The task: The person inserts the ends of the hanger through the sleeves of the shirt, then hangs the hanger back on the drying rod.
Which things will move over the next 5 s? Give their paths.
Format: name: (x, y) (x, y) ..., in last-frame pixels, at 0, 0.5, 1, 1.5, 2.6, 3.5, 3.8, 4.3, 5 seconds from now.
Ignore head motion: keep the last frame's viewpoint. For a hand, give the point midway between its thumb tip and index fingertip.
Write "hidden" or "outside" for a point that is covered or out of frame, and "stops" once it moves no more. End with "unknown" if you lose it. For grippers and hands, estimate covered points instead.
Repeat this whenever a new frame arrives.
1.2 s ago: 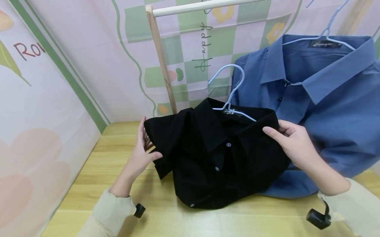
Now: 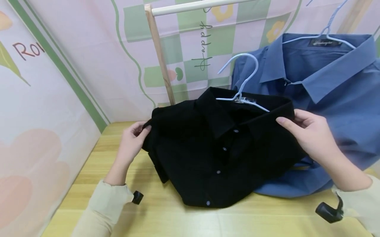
black button-up shirt: (222, 150) (219, 161) (218, 163) (212, 158) (215, 158) (218, 160) stops
light blue hanger: (239, 94) (223, 108) (214, 110) (195, 95) (195, 98) (207, 99) (207, 103) (213, 96) (200, 106)
left hand: (159, 124) (169, 120) (183, 125) (169, 116) (172, 119) (175, 118) (175, 120) (173, 119) (184, 122)
right hand: (286, 120) (274, 124) (268, 128) (278, 121) (288, 116) (280, 121) (282, 122) (287, 121) (280, 117)

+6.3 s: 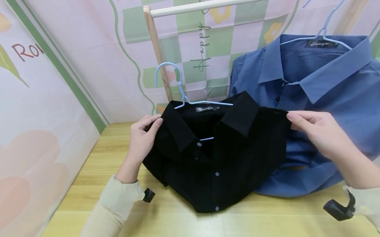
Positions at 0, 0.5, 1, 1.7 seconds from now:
black button-up shirt: (215, 157) (221, 162) (220, 162) (226, 151)
light blue hanger: (184, 97) (203, 104) (203, 103) (225, 80)
left hand: (171, 118) (185, 122) (181, 121) (175, 109)
right hand: (294, 117) (278, 125) (280, 126) (298, 114)

